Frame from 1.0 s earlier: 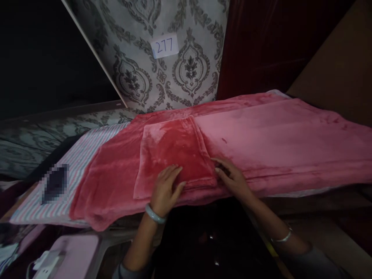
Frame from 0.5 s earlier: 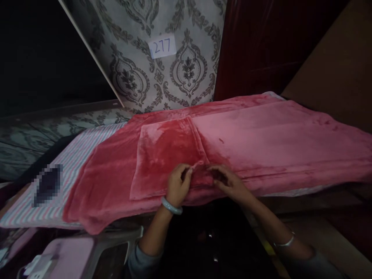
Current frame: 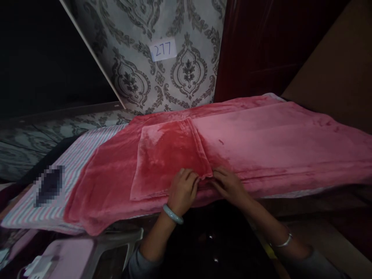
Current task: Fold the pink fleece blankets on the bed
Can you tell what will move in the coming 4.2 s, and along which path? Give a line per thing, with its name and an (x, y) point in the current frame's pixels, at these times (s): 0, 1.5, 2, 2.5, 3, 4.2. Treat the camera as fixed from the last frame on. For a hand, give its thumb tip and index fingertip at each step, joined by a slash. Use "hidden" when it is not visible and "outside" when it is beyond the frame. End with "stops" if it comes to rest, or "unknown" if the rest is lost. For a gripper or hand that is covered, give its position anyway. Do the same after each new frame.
pink fleece blanket: (238, 150) (226, 142) (228, 144) (225, 143) (224, 141) (222, 139)
left hand: (198, 177)/(200, 179) (150, 172)/(149, 161) (162, 163)/(159, 150) (147, 141)/(145, 136) (158, 132)/(153, 128) (152, 132)/(148, 128)
right hand: (212, 179)/(207, 181) (211, 159)/(203, 152) (176, 155)/(179, 142) (188, 125)/(188, 119) (189, 125)/(187, 122) (182, 128)/(185, 123)

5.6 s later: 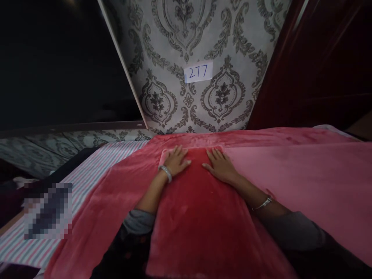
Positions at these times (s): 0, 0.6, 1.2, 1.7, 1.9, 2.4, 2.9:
pink fleece blanket: (272, 184) (285, 189) (295, 200) (295, 202) (305, 209) (297, 205) (310, 209)
left hand: (187, 161)/(185, 150) (171, 162)/(166, 153) (200, 199)/(198, 178) (165, 211)/(164, 191) (202, 234)/(198, 204) (196, 262)/(189, 225) (182, 224)/(182, 199)
right hand: (202, 162)/(206, 150) (207, 164)/(209, 152) (211, 189)/(208, 172) (212, 192)/(211, 174) (213, 220)/(208, 193) (217, 237)/(211, 208) (214, 196)/(210, 173)

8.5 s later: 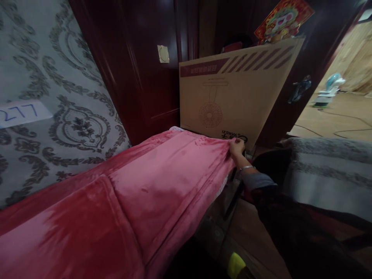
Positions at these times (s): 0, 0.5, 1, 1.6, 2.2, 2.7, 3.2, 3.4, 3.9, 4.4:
pink fleece blanket: (148, 190) hidden hidden (159, 187) (163, 180) (170, 177) (172, 176) (170, 175) (161, 164) (154, 173)

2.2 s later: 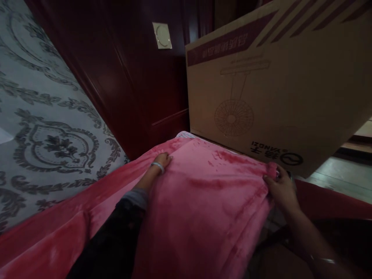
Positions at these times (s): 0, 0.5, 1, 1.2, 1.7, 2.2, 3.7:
pink fleece blanket: (163, 217) (175, 210) (177, 209) (174, 207) (161, 193) (146, 218) (144, 271)
left hand: (171, 157)/(169, 158) (183, 146)/(180, 147) (187, 146)/(188, 141) (208, 153)/(206, 142) (238, 186)/(237, 171) (233, 247)/(232, 246) (139, 221)/(145, 216)
right hand: (264, 174)/(270, 164) (263, 173)/(271, 163) (263, 172)/(273, 162) (262, 172)/(272, 162) (266, 172)/(272, 161) (265, 170)/(271, 161) (243, 164)/(243, 166)

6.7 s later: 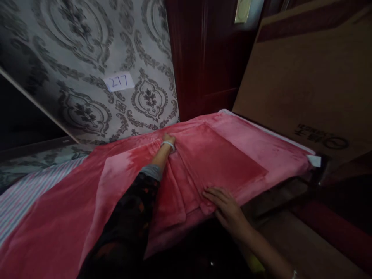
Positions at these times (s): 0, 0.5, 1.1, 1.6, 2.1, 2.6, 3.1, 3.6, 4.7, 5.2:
pink fleece blanket: (183, 170) (180, 171) (182, 165) (180, 165) stops
left hand: (181, 133)/(178, 130) (204, 201)/(210, 190) (197, 185)/(206, 183) (198, 178)/(200, 179) (198, 178)/(200, 177) (197, 177)/(199, 176) (195, 178)/(200, 175) (199, 184)/(202, 186) (204, 188)/(207, 189) (202, 188)/(205, 192)
right hand: (217, 207)/(203, 194) (237, 197)/(231, 191) (243, 190)/(234, 185) (226, 205)/(218, 194) (221, 191)/(215, 187) (209, 181)/(206, 182) (203, 191)/(198, 186) (205, 198)/(206, 201) (208, 201)/(201, 195) (235, 188)/(227, 181)

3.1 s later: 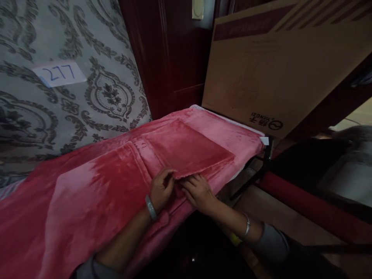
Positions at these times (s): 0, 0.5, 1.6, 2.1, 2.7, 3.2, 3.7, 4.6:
left hand: (173, 177)/(178, 173) (177, 183)/(181, 184) (183, 186)/(186, 186) (181, 186)/(185, 189) (181, 185)/(185, 188) (182, 195)/(186, 191) (184, 194)/(184, 194) unknown
right hand: (183, 188)/(178, 185) (186, 194)/(187, 197) (189, 197)/(181, 193) (211, 177)/(203, 173) (213, 162)/(210, 163) (222, 164)/(215, 161) (207, 175)/(200, 163) (182, 195)/(170, 185)

